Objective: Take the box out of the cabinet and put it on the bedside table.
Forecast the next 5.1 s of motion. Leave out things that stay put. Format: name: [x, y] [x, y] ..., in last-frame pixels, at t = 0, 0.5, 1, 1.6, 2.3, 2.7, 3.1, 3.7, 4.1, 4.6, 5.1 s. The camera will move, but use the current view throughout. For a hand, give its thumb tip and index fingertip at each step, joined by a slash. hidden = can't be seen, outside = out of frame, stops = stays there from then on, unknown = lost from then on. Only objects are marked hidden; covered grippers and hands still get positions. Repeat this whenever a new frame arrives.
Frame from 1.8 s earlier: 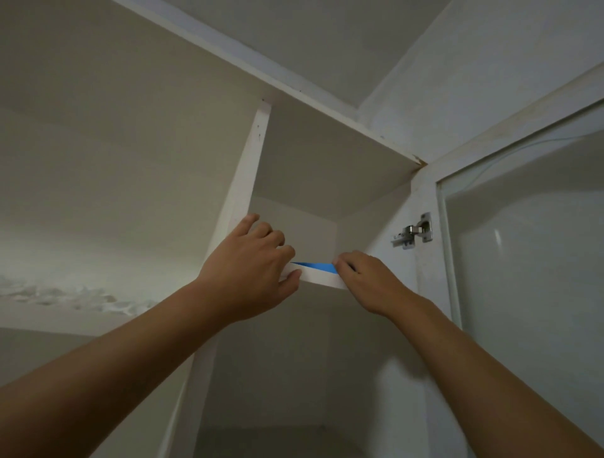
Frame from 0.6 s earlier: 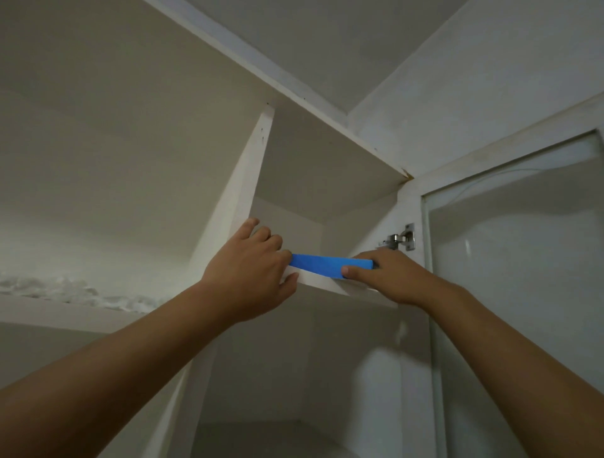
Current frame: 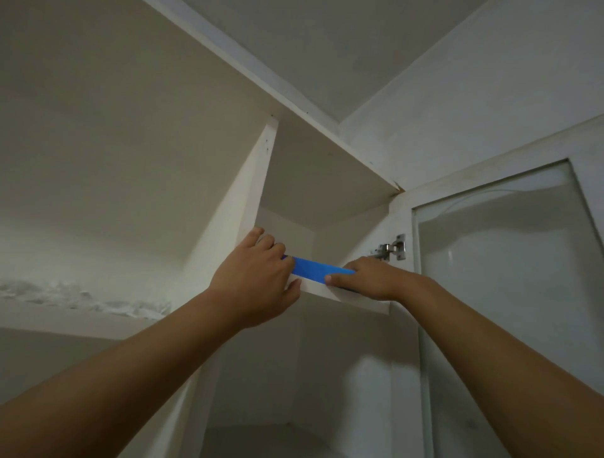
white and blue Anker box: [321, 272] [360, 292] [381, 413] outside hidden hidden hidden hidden hidden hidden hidden
left hand: [302, 276]/[284, 269] [303, 278]/[290, 274] [296, 421]/[297, 379] outside unknown
right hand: [323, 275]/[350, 288] [364, 327]/[381, 300] outside/[410, 412] outside unknown

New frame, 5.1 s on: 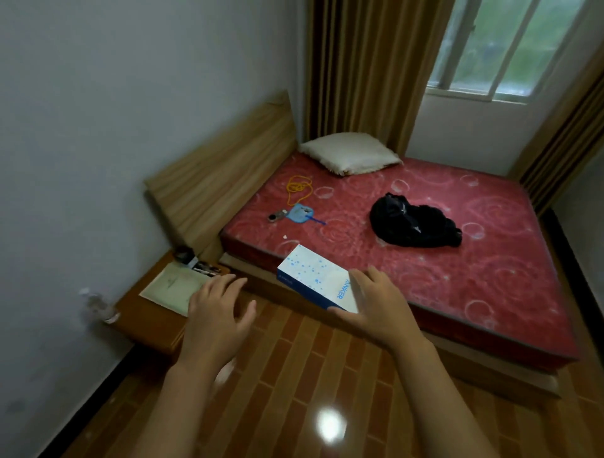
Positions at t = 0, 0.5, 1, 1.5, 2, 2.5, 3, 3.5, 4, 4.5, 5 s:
white and blue Anker box: [318, 279] [169, 242] [149, 227] [159, 231] [166, 267] [174, 287] [170, 281] [174, 284] [174, 284] [174, 284] hidden
left hand: [252, 300]/[244, 279] [102, 272]/[102, 262] [91, 247]/[88, 245] [116, 242]/[112, 240] [138, 265]/[137, 266] [150, 285]/[152, 286] [144, 286]/[147, 285] [118, 249]/[119, 248] [123, 204]/[125, 202] [148, 168]/[156, 160] [198, 182]/[214, 170]
right hand: [329, 306]/[347, 278] [171, 258]/[195, 233] [150, 232]/[167, 220] [160, 231]/[173, 221] [164, 267]/[178, 256] [171, 290]/[187, 279] [167, 284]/[182, 271] [164, 246]/[177, 233] [181, 200]/[196, 185] [199, 181]/[228, 166] [258, 220]/[294, 204]

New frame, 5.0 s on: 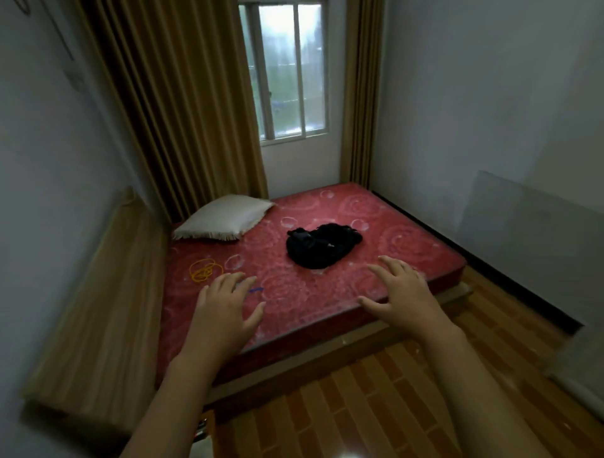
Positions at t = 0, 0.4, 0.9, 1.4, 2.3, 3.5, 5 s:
left hand: [262, 304]/[254, 283] [420, 274]/[402, 251] [595, 260]/[571, 237] outside outside outside outside
right hand: [358, 295]/[367, 261] [518, 285]/[524, 257] outside outside outside outside outside

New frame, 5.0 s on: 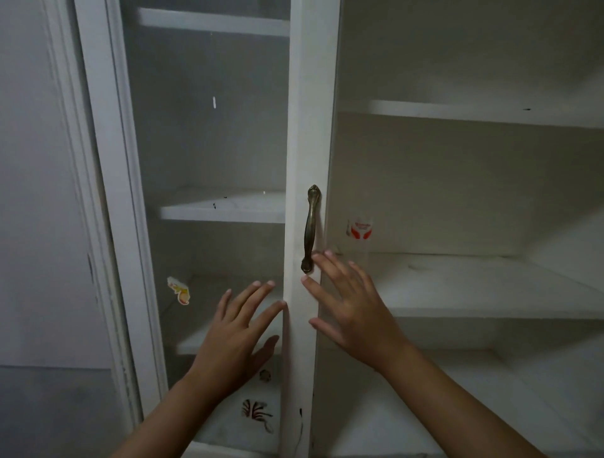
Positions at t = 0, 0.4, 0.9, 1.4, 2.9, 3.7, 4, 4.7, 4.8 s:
left hand: [274, 338]/[279, 303] [273, 317]/[279, 291] [270, 312]/[278, 290] [282, 340]/[284, 307] outside outside outside outside outside
right hand: [312, 317]/[309, 271] [311, 303]/[309, 259] [310, 300]/[309, 258] [318, 334]/[325, 290] outside unknown

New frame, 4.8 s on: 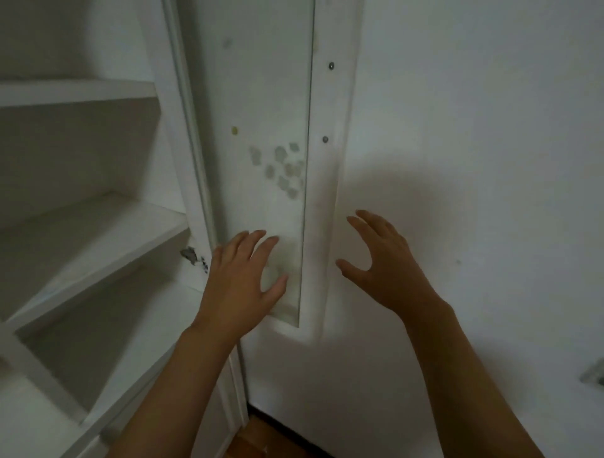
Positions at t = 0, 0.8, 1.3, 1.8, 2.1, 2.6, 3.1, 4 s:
white glass cabinet door with a cluster of small stickers: [260, 142] [271, 122] [238, 122] [160, 125] [105, 116] [65, 92] [56, 89] [69, 99]
left hand: [285, 274]/[275, 239] [331, 231]/[311, 198] [291, 260]/[262, 227] [205, 285]/[157, 259] [122, 295]/[60, 273] [28, 288]/outside outside outside
right hand: [338, 261]/[351, 217] [343, 214]/[341, 158] [303, 222]/[291, 174] [216, 253]/[188, 187] [146, 268]/[96, 198] [63, 265]/outside outside outside

